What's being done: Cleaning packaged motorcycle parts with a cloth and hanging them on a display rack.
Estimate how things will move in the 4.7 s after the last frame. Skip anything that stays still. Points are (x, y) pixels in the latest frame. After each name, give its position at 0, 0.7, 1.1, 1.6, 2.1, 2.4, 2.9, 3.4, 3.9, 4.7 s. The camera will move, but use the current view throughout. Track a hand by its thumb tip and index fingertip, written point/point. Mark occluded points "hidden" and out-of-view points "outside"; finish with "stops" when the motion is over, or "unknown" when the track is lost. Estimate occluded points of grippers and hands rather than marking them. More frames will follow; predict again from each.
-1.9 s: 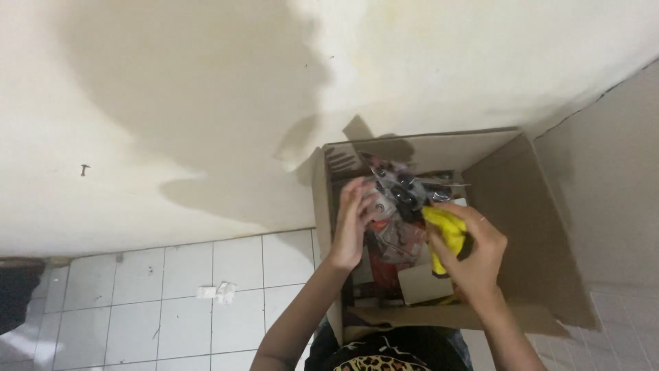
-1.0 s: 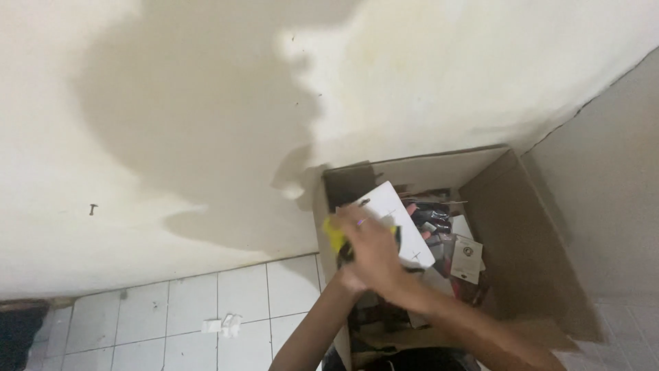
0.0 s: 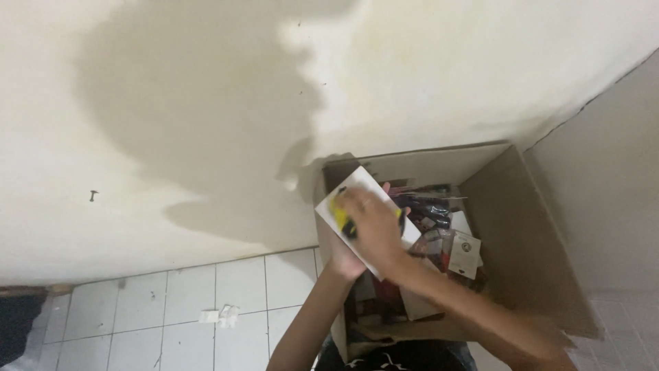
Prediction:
yellow and black cloth: (344, 217) (354, 215) (393, 224) (388, 196) (387, 189) (378, 212) (414, 236) (402, 233) (356, 226) (385, 275)
carded pack of black oil seals: (367, 221) (348, 221) (361, 225) (383, 239) (377, 243) (376, 248) (365, 210) (357, 219) (363, 247) (361, 235)
left hand: (311, 249)/(340, 231) (294, 253)/(327, 234) (330, 214)/(372, 195) (336, 221)/(379, 205) (346, 214)/(385, 206) (362, 217)/(379, 213) (373, 222)/(340, 191) (328, 236)/(325, 181) (320, 213)/(367, 199) (325, 209)/(363, 184)
right hand: (352, 224)/(343, 199) (346, 230)/(350, 200) (383, 243)/(385, 212) (380, 200)/(384, 181) (376, 196)/(379, 183) (374, 209)/(370, 199) (402, 231)/(410, 223) (384, 207)/(383, 194) (359, 234)/(352, 206) (397, 282)/(372, 258)

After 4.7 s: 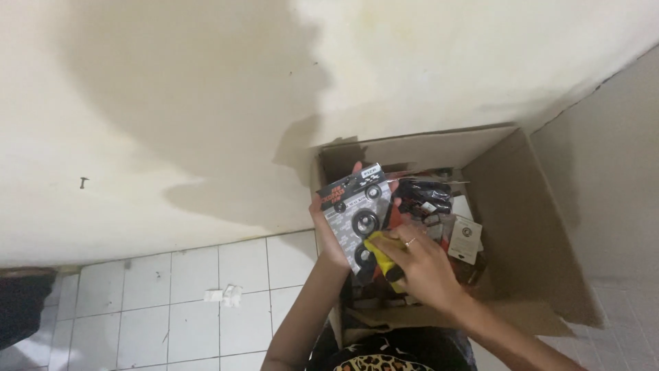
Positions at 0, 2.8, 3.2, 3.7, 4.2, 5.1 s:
yellow and black cloth: (385, 258) outside stops
carded pack of black oil seals: (360, 216) outside outside hidden outside outside
left hand: (324, 190)/(363, 165) outside outside unknown
right hand: (396, 264)/(372, 240) outside unknown

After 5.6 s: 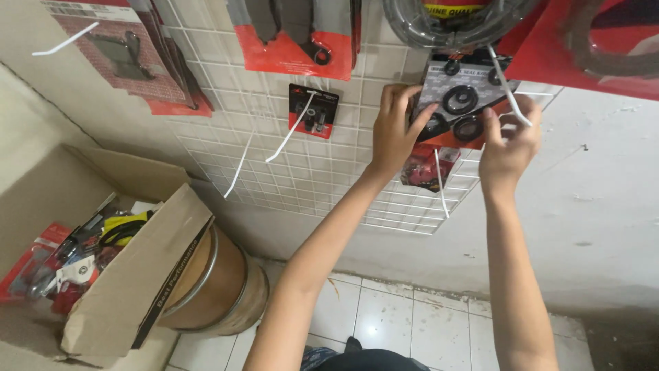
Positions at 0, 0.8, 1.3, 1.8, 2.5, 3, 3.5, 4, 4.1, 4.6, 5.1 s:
yellow and black cloth: (123, 229) (123, 229) (123, 229) (123, 229) outside outside outside outside outside outside outside
red and clear blister pack of rollers: hidden hidden hidden (8, 246) (8, 246) (8, 246) (8, 246) outside outside outside outside
left hand: (437, 109)/(420, 88) (438, 138)/(417, 94) (188, 310)/(205, 303) outside outside outside outside outside outside outside outside
right hand: (487, 112)/(511, 94) (511, 140)/(530, 114) (334, 294)/(342, 298) outside (8, 181)/(10, 170) outside outside/(25, 215) outside outside outside outside

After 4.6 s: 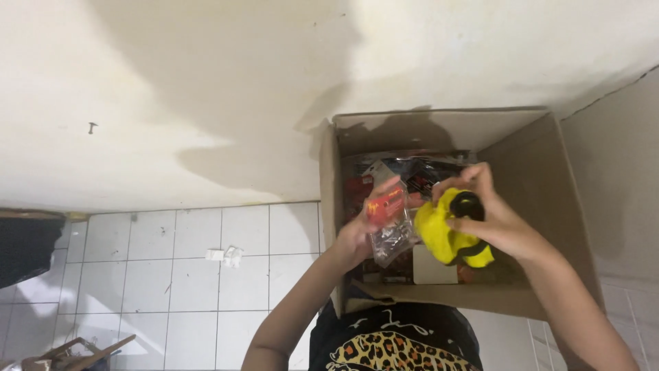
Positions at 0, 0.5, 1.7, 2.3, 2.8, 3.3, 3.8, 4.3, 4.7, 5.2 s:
yellow and black cloth: (453, 227) (409, 199) (425, 219) (433, 238) (429, 239) (438, 242) (447, 223) (452, 220) (452, 216) (430, 215)
red and clear blister pack of rollers: (388, 218) (383, 220) (392, 227) (397, 226) (395, 242) (394, 237) (392, 224) (393, 237) stops
left hand: (383, 239)/(402, 184) (376, 179)/(411, 174) (392, 190)/(414, 187) (388, 187)/(411, 190) (382, 191)/(402, 199) (384, 193)/(399, 205) (387, 195)/(401, 211) (381, 192)/(396, 207) (378, 194)/(396, 207) (380, 192)/(399, 201)
right hand: (453, 222)/(455, 182) (391, 223)/(387, 195) (389, 229)/(382, 217) (398, 257)/(383, 246) (407, 258)/(392, 249) (406, 254)/(402, 244) (406, 235)/(401, 222) (408, 227)/(404, 215) (412, 219)/(406, 201) (404, 220)/(401, 204)

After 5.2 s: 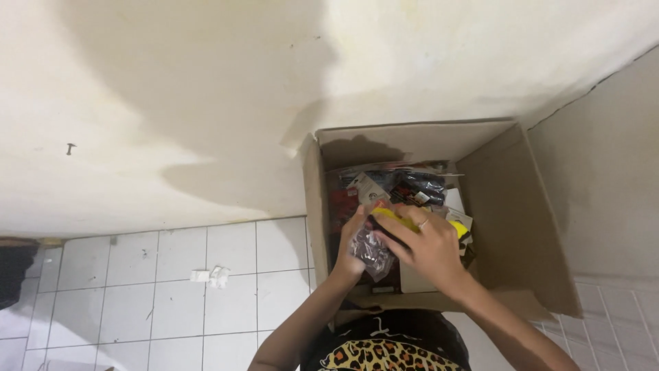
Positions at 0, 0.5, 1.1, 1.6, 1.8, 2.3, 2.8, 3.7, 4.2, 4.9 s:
yellow and black cloth: (412, 222) (434, 250) (442, 234) (427, 240) (408, 247) (456, 240) (460, 226) (458, 220) (447, 235) (413, 252)
red and clear blister pack of rollers: (375, 242) (366, 231) (371, 234) (371, 233) (376, 222) (375, 240) (378, 236) (376, 233) (370, 233) (374, 227)
left hand: (364, 200)/(383, 208) (350, 204)/(371, 212) (355, 202)/(378, 201) (355, 209)/(375, 217) (360, 209)/(384, 217) (365, 209)/(383, 211) (368, 196)/(384, 205) (365, 195)/(381, 205) (375, 214)/(385, 207) (365, 201)/(375, 211)
right hand: (388, 227)/(384, 211) (400, 259)/(389, 236) (403, 240)/(393, 220) (388, 252)/(373, 232) (378, 253)/(376, 244) (381, 231)/(383, 222) (385, 227)/(383, 212) (390, 220)/(390, 208) (387, 243)/(378, 223) (382, 262)/(370, 251)

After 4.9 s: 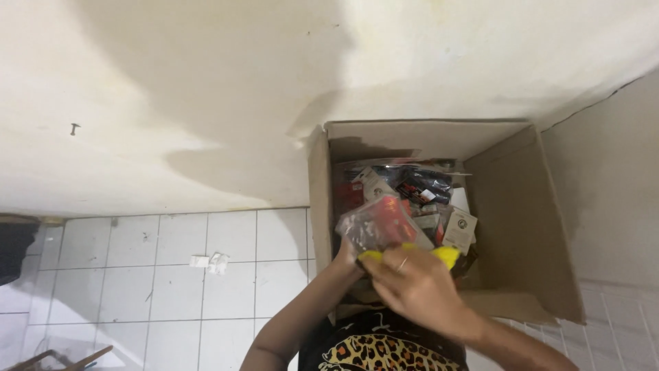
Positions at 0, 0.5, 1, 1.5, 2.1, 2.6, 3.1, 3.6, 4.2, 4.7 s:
yellow and black cloth: (417, 254) (439, 247) (441, 231) (459, 239) (456, 246) (507, 259) (442, 276) (484, 257) (442, 221) (434, 215)
red and clear blister pack of rollers: (378, 227) (383, 242) (385, 245) (399, 225) (399, 232) (390, 221) (397, 220) (420, 216) (393, 215) (387, 211)
left hand: (370, 200)/(379, 211) (373, 195)/(383, 203) (375, 196)/(385, 200) (378, 191)/(388, 190) (381, 194)/(391, 187) (381, 194)/(392, 184) (387, 208)/(399, 190) (420, 223)/(411, 175) (370, 192)/(409, 175) (361, 188)/(401, 169)
right hand: (384, 263)/(373, 251) (381, 252)/(377, 249) (393, 253)/(388, 248) (407, 242)/(399, 237) (413, 257)/(407, 248) (429, 246)/(425, 235) (438, 242)/(427, 225) (444, 244)/(448, 228) (422, 226)/(420, 211) (431, 233)/(417, 197)

